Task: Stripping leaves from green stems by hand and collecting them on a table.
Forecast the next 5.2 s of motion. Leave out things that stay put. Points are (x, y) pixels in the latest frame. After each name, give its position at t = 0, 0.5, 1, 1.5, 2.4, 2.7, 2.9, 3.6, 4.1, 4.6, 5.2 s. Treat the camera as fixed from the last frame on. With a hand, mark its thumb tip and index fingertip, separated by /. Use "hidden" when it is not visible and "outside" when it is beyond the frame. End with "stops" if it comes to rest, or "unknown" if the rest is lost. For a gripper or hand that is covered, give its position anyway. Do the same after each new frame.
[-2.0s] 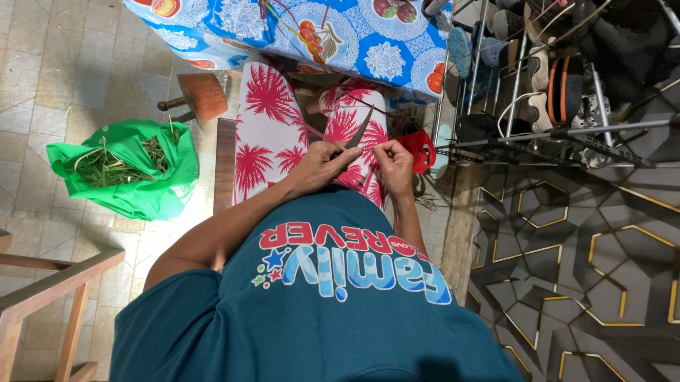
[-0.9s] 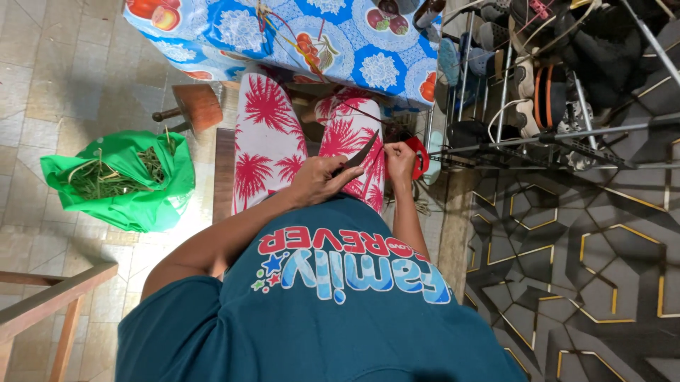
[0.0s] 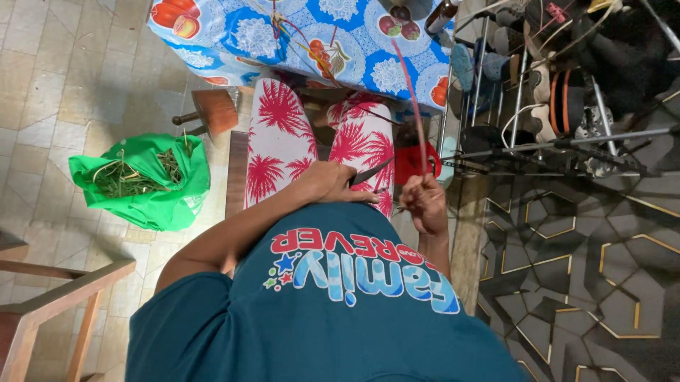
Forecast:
small knife with wooden handle: (360, 177) (359, 171) (361, 173) (363, 172) (356, 163) (362, 173) (357, 172) (358, 165) (357, 164) (341, 164) (354, 174)
long thin pink strip: (418, 117) (334, 137) (330, 147) (324, 139) (417, 199) (404, 168) (432, 142) (336, 153) (334, 152) (413, 190) (346, 133)
left hand: (374, 199)/(347, 191) (370, 187)/(349, 184) (368, 185)/(347, 188) (367, 182)/(348, 186) (364, 174)/(346, 188) (367, 185)/(343, 192) (366, 183)/(343, 190) (362, 174)/(343, 188) (359, 172)/(339, 182) (352, 169)/(341, 187) (364, 185)/(343, 185)
right hand: (414, 185)/(420, 184) (371, 184)/(371, 184) (362, 180)/(365, 183) (375, 168)/(373, 169) (415, 204)/(412, 208) (394, 186)/(393, 191) (418, 165)/(418, 167) (360, 178)/(359, 174) (367, 163)/(367, 164) (421, 181)/(418, 181) (383, 173)/(384, 172)

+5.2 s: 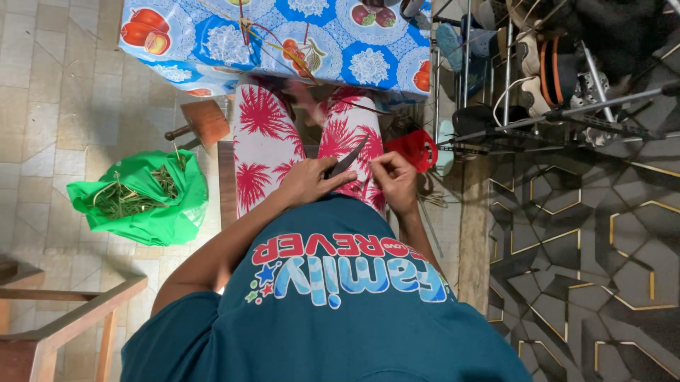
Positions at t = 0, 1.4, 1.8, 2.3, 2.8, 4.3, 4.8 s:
small knife with wooden handle: (341, 167) (341, 162) (342, 162) (341, 167) (330, 129) (330, 128) (357, 164)
long thin pink strip: (329, 125) (349, 109) (316, 195) (367, 169) (357, 157) (334, 159) (359, 139)
left hand: (352, 177)/(332, 178) (350, 176)/(334, 175) (347, 171)/(329, 179) (345, 173)/(329, 185) (333, 141)/(315, 159) (331, 133)/(328, 161) (356, 173)/(338, 194)
right hand: (372, 162)/(372, 160) (349, 175)/(348, 168) (346, 171)/(350, 171) (385, 160)/(384, 159) (384, 175)/(388, 158) (336, 163)/(335, 161) (361, 136)/(363, 138)

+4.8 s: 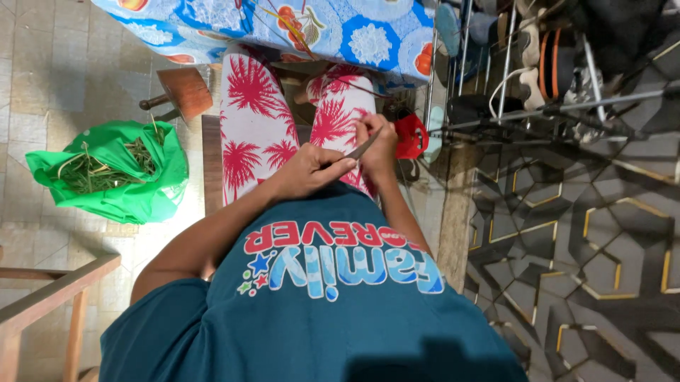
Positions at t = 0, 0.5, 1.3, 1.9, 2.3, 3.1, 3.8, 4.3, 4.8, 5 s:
small knife with wooden handle: (356, 154) (299, 15) (267, 97) (312, 117) (337, 120) (337, 128) (336, 136) (324, 135) (181, 62) (269, 86)
long thin pink strip: (356, 125) (354, 106) (340, 93) (348, 102) (307, 102) (392, 117) (359, 130) (351, 132) (416, 138) (384, 129)
left hand: (354, 163)/(334, 183) (323, 31)/(319, 11) (298, 56)/(284, 75) (339, 134)/(320, 142) (344, 131)/(329, 150) (310, 98)/(297, 133) (356, 122)/(344, 150) (341, 104)/(333, 133) outside/(187, 49) (292, 87)/(281, 110)
right hand: (358, 123)/(360, 124) (355, 122)/(354, 122) (367, 126)/(365, 128) (361, 125)/(360, 122) (345, 139)/(345, 143) (406, 143)/(406, 143) (367, 134)/(364, 129) (374, 141)/(370, 139) (466, 155)/(468, 156) (411, 148)/(414, 146)

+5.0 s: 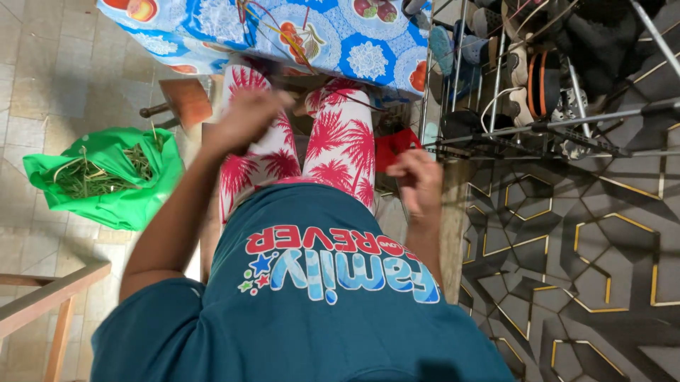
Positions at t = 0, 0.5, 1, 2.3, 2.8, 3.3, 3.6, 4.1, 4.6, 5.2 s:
small knife with wooden handle: (266, 95) (334, 131) (250, 109) hidden (300, 111) (305, 114) (299, 135) (327, 111) (326, 118) (326, 125)
long thin pink strip: (377, 138) (306, 118) (303, 114) (267, 88) (273, 92) (286, 91) (287, 96) (297, 109) (280, 92) (293, 115)
left hand: (288, 97)/(278, 119) (339, 137)/(321, 162) (272, 80)/(278, 106) unknown
right hand: (404, 156)/(407, 155) (339, 154)/(340, 151) (378, 175)/(380, 177) (425, 109)/(422, 112) (354, 118)/(355, 115) (352, 117)/(350, 116) (349, 118)/(346, 121) (344, 124)/(342, 130) (380, 133)/(380, 137) (344, 129)/(342, 130)

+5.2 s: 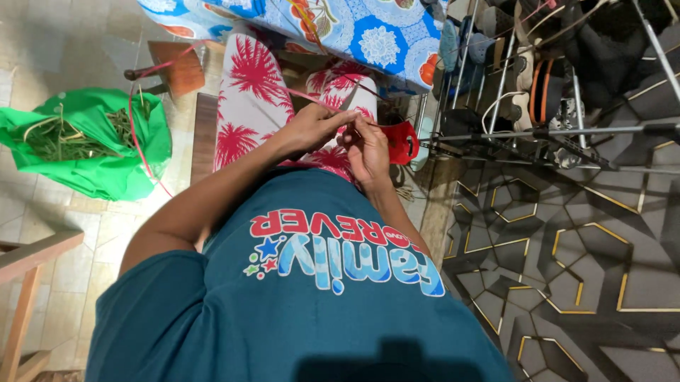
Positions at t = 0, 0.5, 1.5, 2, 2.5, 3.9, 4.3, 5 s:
small knife with wooden handle: (340, 111) (329, 125) (306, 150) (217, 83) (251, 119) (322, 85) (344, 109) hidden
long thin pink strip: (306, 97) (311, 66) (339, 144) (326, 106) (319, 63) (347, 119) (315, 95) (345, 90)
left hand: (354, 112)/(328, 138) (235, 7)/(237, 50) (340, 122)/(321, 145) (246, 27)/(227, 64) (279, 83)/(263, 117) (327, 95)/(305, 121) (350, 115)/(324, 138) (180, 9)/(188, 29)
right hand: (356, 117)/(353, 117) (399, 115)/(397, 124) (340, 148)/(340, 142) (394, 164)/(398, 159) (383, 117)/(380, 119) (377, 132)/(376, 127) (341, 126)/(345, 130) (381, 129)/(380, 131)

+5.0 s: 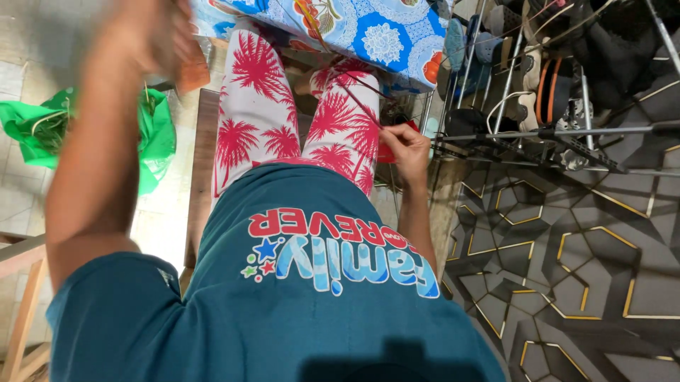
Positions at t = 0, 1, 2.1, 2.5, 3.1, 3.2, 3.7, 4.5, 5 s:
small knife with wooden handle: hidden (314, 135) (335, 126) (315, 108) (316, 87) (334, 103) (342, 115) (308, 119) (303, 138)
long thin pink strip: (345, 92) (334, 126) (347, 137) (339, 130) (342, 130) (345, 126) (311, 88) (351, 124) (327, 127)
left hand: (183, 12)/(191, 32) (342, 110)/(325, 135) (339, 136)/(318, 153) (335, 111)/(319, 138) (322, 98)/(297, 124) (341, 117)/(313, 134) (344, 121)/(319, 144) (308, 71)/(291, 115) (330, 113)/(317, 136)
right hand: (382, 132)/(381, 133) (339, 123)/(341, 124) (342, 143)/(346, 143) (346, 145)/(348, 146) (403, 165)/(416, 153) (382, 145)/(389, 128) (346, 133)/(344, 134) (361, 117)/(362, 119) (332, 126)/(336, 124)

